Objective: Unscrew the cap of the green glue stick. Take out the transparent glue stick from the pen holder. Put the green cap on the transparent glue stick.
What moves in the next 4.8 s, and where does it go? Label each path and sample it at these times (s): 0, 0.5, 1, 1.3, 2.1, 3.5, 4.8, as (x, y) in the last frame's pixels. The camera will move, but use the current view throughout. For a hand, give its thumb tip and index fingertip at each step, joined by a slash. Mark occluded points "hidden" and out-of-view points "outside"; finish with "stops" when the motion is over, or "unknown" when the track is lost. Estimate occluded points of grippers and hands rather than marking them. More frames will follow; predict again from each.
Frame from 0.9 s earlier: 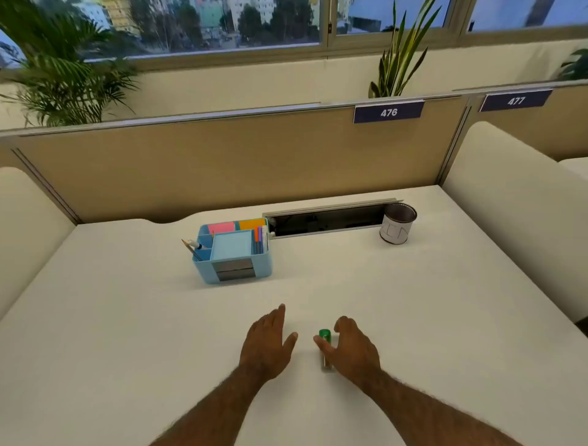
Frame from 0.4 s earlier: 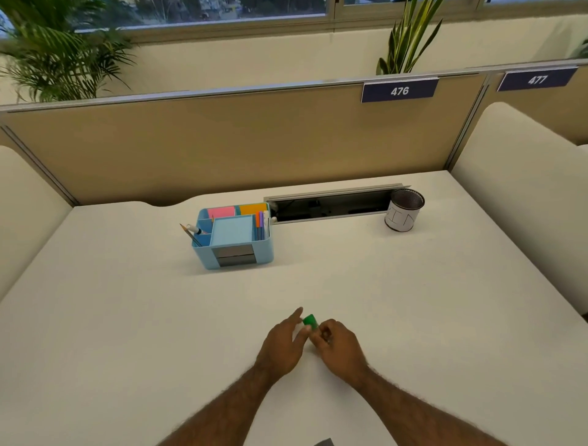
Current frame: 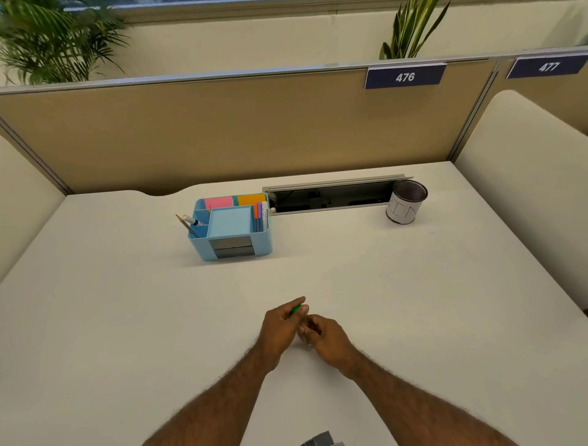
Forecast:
green cap: (296, 309) (298, 313) (296, 303) (299, 302) (286, 291) (283, 287) (291, 299)
transparent glue stick tube: (311, 324) (306, 322) (305, 318) (304, 316) (385, 218) (416, 188) (324, 292)
left hand: (308, 309)/(307, 300) (303, 306)/(304, 297) (306, 303)/(304, 294) (297, 293)/(303, 295) (285, 280)/(291, 289) (281, 279)/(289, 286) (287, 291)/(289, 290)
right hand: (302, 328)/(301, 336) (301, 325)/(298, 330) (301, 323)/(297, 320) (304, 322)/(299, 313) (379, 226)/(383, 214) (422, 190)/(430, 176) (327, 298)/(326, 289)

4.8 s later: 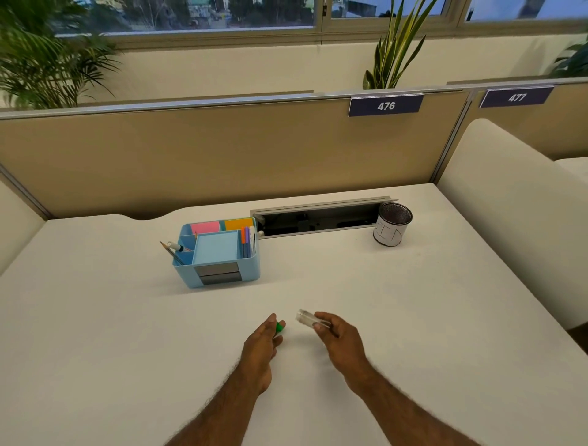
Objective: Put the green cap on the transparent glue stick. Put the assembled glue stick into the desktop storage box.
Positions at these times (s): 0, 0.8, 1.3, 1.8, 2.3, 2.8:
green cap: (279, 327) (285, 334) (280, 331) (226, 246) (205, 232) (208, 248)
transparent glue stick tube: (312, 320) (299, 340) (286, 337) (238, 251) (219, 235) (224, 247)
left hand: (275, 320)/(277, 317) (280, 325)/(288, 324) (278, 322)/(284, 320) (224, 276)/(202, 255) stops
right hand: (316, 326)/(315, 316) (293, 342)/(292, 331) (280, 341)/(281, 345) (237, 256)/(241, 246) (224, 239)/(223, 231) (228, 252)/(233, 230)

